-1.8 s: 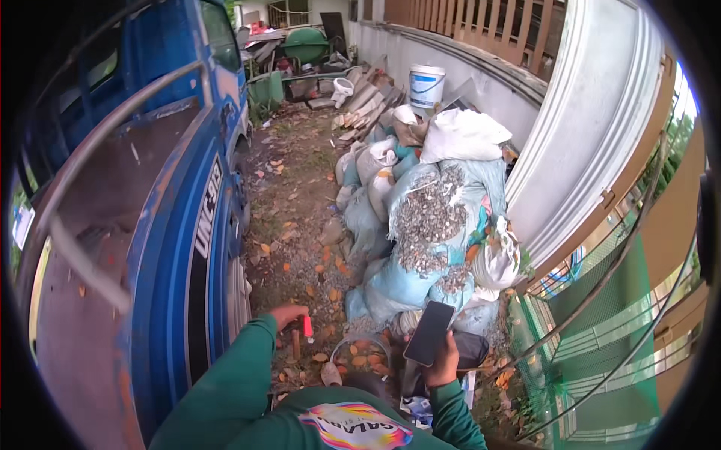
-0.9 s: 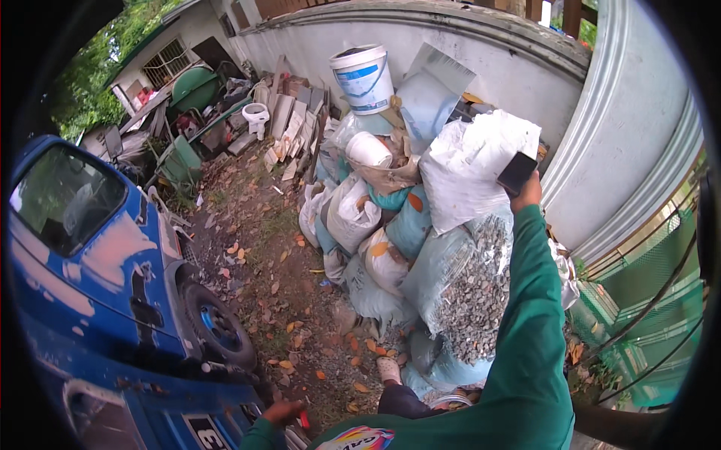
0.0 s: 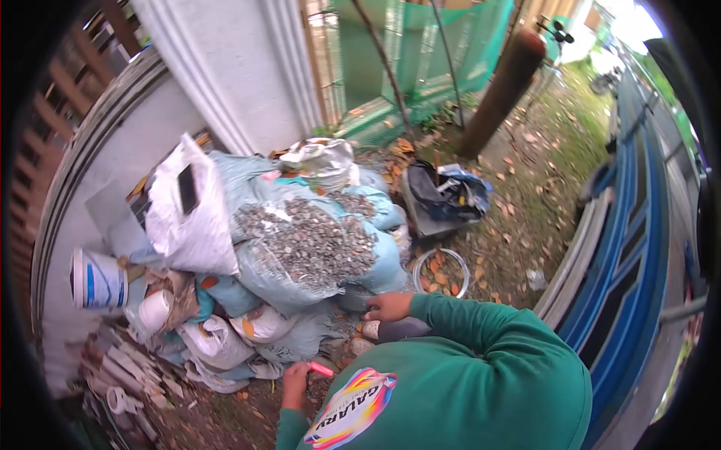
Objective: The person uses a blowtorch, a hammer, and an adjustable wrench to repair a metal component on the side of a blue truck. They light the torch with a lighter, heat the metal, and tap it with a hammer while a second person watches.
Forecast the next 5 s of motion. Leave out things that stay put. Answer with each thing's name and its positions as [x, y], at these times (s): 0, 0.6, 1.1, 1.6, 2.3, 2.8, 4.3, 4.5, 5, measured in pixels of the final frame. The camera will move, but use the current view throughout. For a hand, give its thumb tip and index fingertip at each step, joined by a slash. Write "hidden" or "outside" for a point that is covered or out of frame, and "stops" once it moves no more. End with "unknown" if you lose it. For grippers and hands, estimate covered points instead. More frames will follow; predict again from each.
red lighter: [322, 369] [462, 273] hidden hidden hidden hidden hidden hidden hidden
silver adjustable wrench: hidden hidden hidden [432, 202] [440, 193] [498, 218] [544, 222] [540, 213] [547, 189]
small hammer with pale handle and dark head: hidden hidden hidden [539, 280] [549, 238] [557, 217] [568, 225] [563, 220] [566, 203]
ball-peen hammer with brown wooden handle: hidden hidden hidden hidden hidden hidden [432, 197] [455, 164] [524, 128]
left hand: [310, 366]/[315, 370] [425, 282]/[420, 268] [515, 215]/[512, 210] [430, 209]/[425, 205] [446, 192]/[443, 192] [500, 219]/[497, 219] [424, 174]/[421, 180] [444, 137]/[444, 143] [533, 136]/[527, 143]
right hand: [366, 317]/[368, 309] [458, 282]/[454, 276] [511, 244]/[512, 236] [537, 284]/[539, 288] [549, 240]/[549, 242] [552, 218]/[549, 216] [563, 225]/[562, 227] [559, 220]/[559, 222] [561, 201]/[561, 202]

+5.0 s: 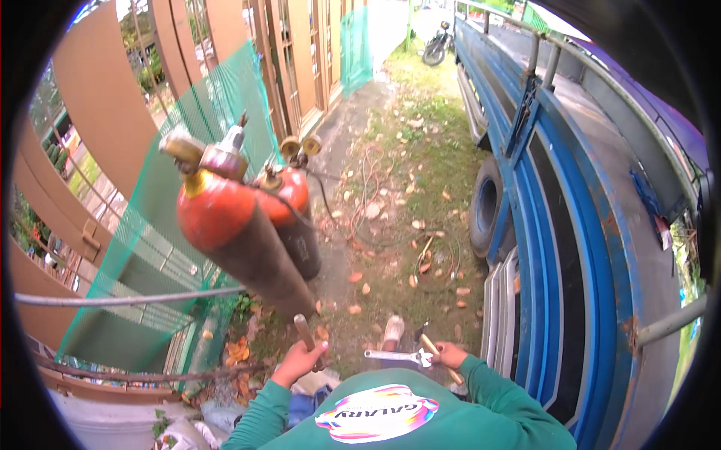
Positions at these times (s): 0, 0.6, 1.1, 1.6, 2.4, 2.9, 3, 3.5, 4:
silver adjustable wrench: [399, 357] [437, 285] [436, 260] [418, 195] [349, 242] [344, 249] [343, 253] [339, 241] [339, 244]
small hammer with pale handle and dark head: [437, 354] [466, 301] [465, 292] [440, 224] [438, 248] [428, 219] [424, 247] [430, 243] [431, 200]
ball-peen hammer with brown wooden handle: [305, 335] [412, 194] [408, 124] [411, 186] [329, 271] hidden hidden hidden hidden
left hand: [324, 342]/[323, 352] [413, 202]/[417, 197] [414, 128]/[410, 113] [408, 211]/[404, 203] [356, 252]/[350, 253] [351, 257]/[345, 256] [349, 262]/[344, 261] [346, 249]/[344, 246] [346, 256]/[343, 250]
right hand: [428, 361]/[429, 356] [461, 292]/[461, 289] [459, 271]/[462, 270] [439, 192]/[437, 189] [442, 232]/[442, 232] [429, 207]/[432, 208] [425, 232]/[429, 235] [433, 224]/[433, 226] [432, 186]/[434, 190]

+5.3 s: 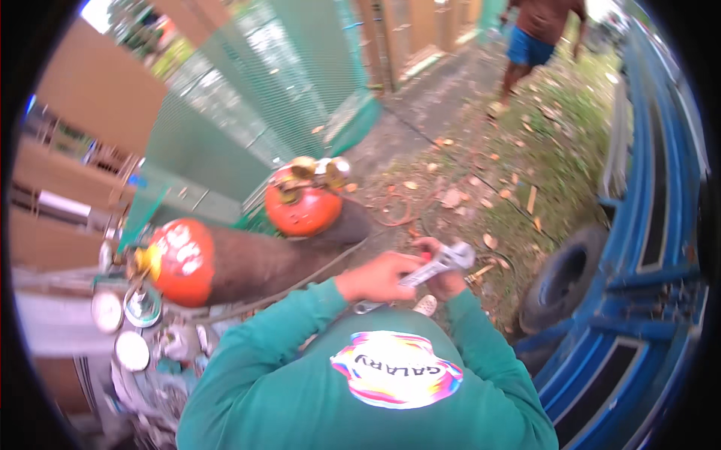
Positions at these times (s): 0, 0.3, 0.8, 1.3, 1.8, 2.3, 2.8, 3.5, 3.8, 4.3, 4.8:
silver adjustable wrench: [421, 273] [407, 270] [391, 257] [296, 248] [282, 227] [265, 212] [260, 236] [301, 231] [282, 226] [271, 121] [257, 93]
ball-peen hammer with brown wooden handle: hidden [446, 284] [423, 275] [447, 262] [431, 204] [367, 169] [361, 165] [364, 167] [366, 164] [277, 112] [259, 81]
left hand: [407, 294]/[414, 280] [397, 291]/[397, 278] [401, 272]/[401, 258] [313, 248]/[305, 231] [293, 228]/[285, 216] [279, 212]/[252, 204] [284, 217]/[260, 201] [296, 203]/[276, 204] [275, 197]/[257, 198] [218, 119]/[236, 109] [260, 145]/[317, 121]
right hand: [432, 244]/[418, 244] [455, 241]/[447, 231] [405, 260]/[396, 243] [427, 246]/[417, 241] [398, 168]/[393, 181] [326, 165]/[326, 173] [328, 172]/[323, 178] [327, 171]/[323, 178] [326, 167]/[325, 173] [270, 126]/[269, 136] [254, 63]/[234, 87]

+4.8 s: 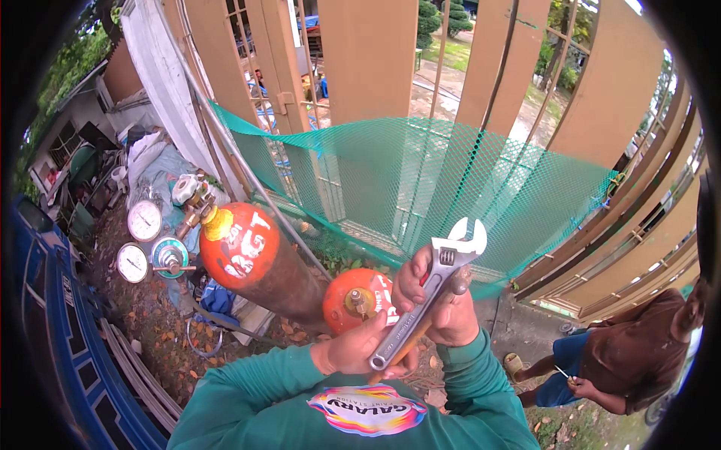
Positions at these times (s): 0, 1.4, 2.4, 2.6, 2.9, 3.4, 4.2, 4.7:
silver adjustable wrench: [428, 292] [388, 311] [408, 293] [406, 291] [382, 295] [394, 295] [400, 278] [363, 260]
ball-peen hammer with brown wooden handle: [430, 317] [311, 243] [343, 271] [352, 273] [359, 276] [363, 276] [402, 267] [361, 253]
left hand: [378, 310]/[423, 352] [357, 292]/[364, 277] [355, 297]/[355, 286] [362, 303]/[362, 287] [368, 308]/[367, 291] [373, 307]/[370, 286] [391, 293]/[377, 279] [371, 273]/[366, 275]
right hand: [448, 312]/[424, 269] [373, 318]/[366, 307] [385, 299]/[376, 283] [380, 297]/[369, 280] [377, 309]/[378, 290] [384, 296]/[383, 297] [447, 244]/[441, 245] [384, 252]/[383, 252]

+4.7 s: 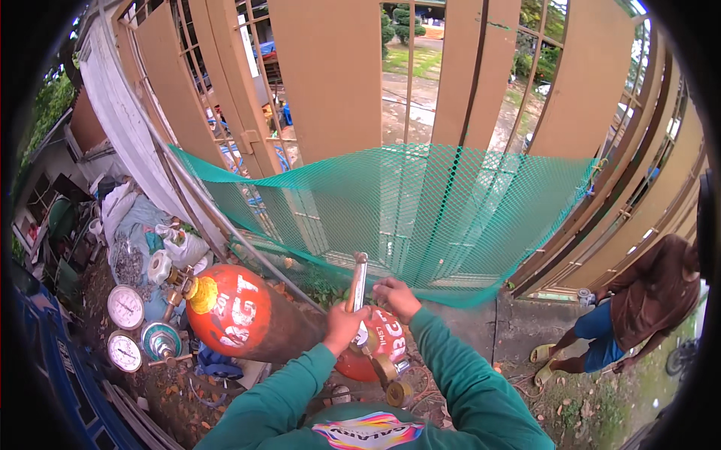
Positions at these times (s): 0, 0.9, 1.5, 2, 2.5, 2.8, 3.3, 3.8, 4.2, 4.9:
silver adjustable wrench: [357, 297] [368, 289] [429, 285] [423, 362] [432, 360] [430, 365] [411, 367] [424, 370] [433, 356] [428, 358]
ball-peen hammer with brown wooden handle: [354, 290] [360, 286] [306, 327] [339, 335] [342, 343] [343, 342] [339, 347] [349, 365] [310, 384] [182, 332]
brass regulator T-handle: [169, 359] [169, 359] [169, 359] [169, 359] [169, 359] [169, 359] [169, 359] [169, 359] [169, 359] [164, 337]
left hand: [368, 308]/[363, 312] [365, 305]/[366, 306] [317, 349]/[320, 346] [343, 360]/[342, 357] [346, 370]/[345, 366] [347, 371]/[346, 366] [347, 371]/[345, 366] [352, 385]/[347, 379] [316, 401]/[309, 397] [164, 356]/[158, 331]
right hand: [377, 285]/[376, 285] [365, 271]/[361, 275] [411, 292]/[410, 291] [412, 368]/[407, 352] [415, 362]/[410, 360] [412, 362]/[409, 364] [404, 375]/[403, 353] [404, 346]/[400, 351] [422, 365]/[410, 345] [420, 354]/[408, 341]

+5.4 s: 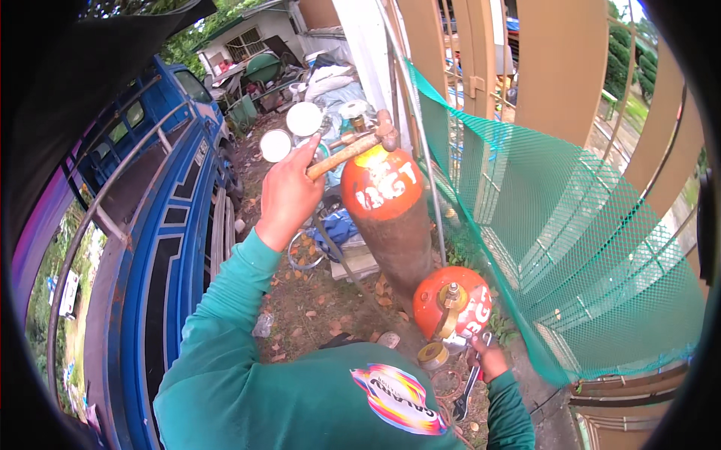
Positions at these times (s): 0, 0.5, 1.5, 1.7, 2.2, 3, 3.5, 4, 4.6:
silver adjustable wrench: [471, 380] [474, 352] [473, 362] [477, 357] [470, 370] [475, 355] [455, 375] [458, 371] [461, 364]
ball-peen hammer with brown wooden handle: [345, 155] [324, 159] [353, 189] [331, 159] [340, 186] [343, 152] [319, 183] [279, 110] [311, 134]
left hand: [320, 172]/[322, 141] [314, 176]/[305, 147] [321, 180]/[326, 156] [322, 166]/[293, 140] [317, 169]/[328, 156] [319, 168]/[304, 164] [290, 156]/[309, 142] [291, 132]/[270, 130] [278, 141]/[298, 125]
right hand: [474, 343]/[472, 343] [464, 348]/[471, 337] [463, 355]/[469, 341] [471, 338]/[469, 344] [475, 329]/[471, 338] [464, 360]/[471, 337] [453, 346]/[455, 348] [457, 329]/[452, 338] [453, 359]/[462, 341]

